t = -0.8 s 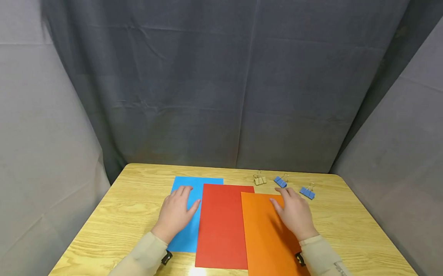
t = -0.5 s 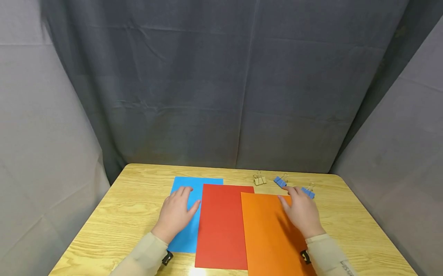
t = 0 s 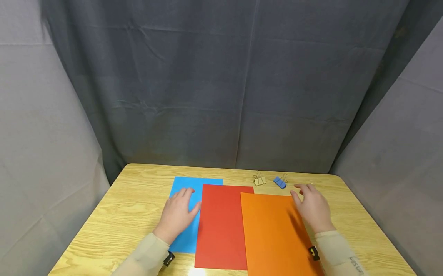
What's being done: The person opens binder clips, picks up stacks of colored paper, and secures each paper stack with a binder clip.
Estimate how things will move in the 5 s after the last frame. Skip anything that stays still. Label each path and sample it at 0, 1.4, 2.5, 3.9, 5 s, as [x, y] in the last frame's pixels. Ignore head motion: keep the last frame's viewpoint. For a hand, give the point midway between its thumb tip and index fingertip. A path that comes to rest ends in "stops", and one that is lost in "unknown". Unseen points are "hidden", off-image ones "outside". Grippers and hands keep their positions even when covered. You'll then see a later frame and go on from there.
left hand: [205, 196] [209, 202] [212, 202] [212, 204] [213, 207]
right hand: [297, 188] [311, 180] [312, 183] [312, 186] [313, 188]

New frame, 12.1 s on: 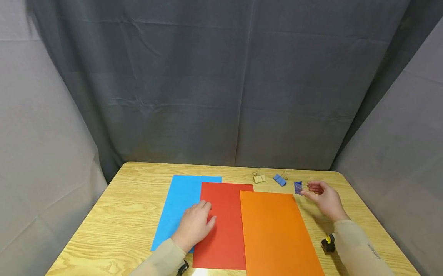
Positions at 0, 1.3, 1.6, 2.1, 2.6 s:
left hand: [220, 212] [230, 206] [237, 202] [245, 197] [248, 194]

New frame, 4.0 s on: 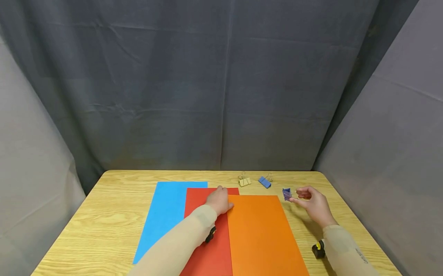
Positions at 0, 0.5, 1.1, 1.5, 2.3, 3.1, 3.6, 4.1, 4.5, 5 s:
blue binder clip: [287, 194] [287, 194] [287, 194] [286, 195] [285, 194] [284, 194] [282, 195] [278, 196] stops
right hand: [298, 193] [298, 193] [297, 193] [297, 193] [297, 193] [295, 193] [293, 193] [288, 195] stops

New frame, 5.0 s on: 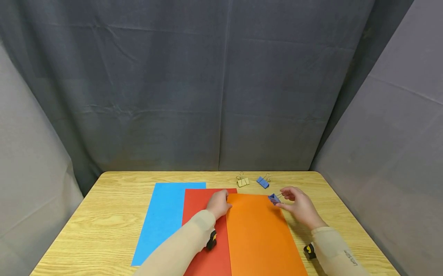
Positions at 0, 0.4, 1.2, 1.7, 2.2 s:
blue binder clip: [274, 199] [273, 199] [270, 198] [268, 197] [264, 192]
right hand: [283, 196] [282, 196] [278, 197] [276, 197] [272, 192]

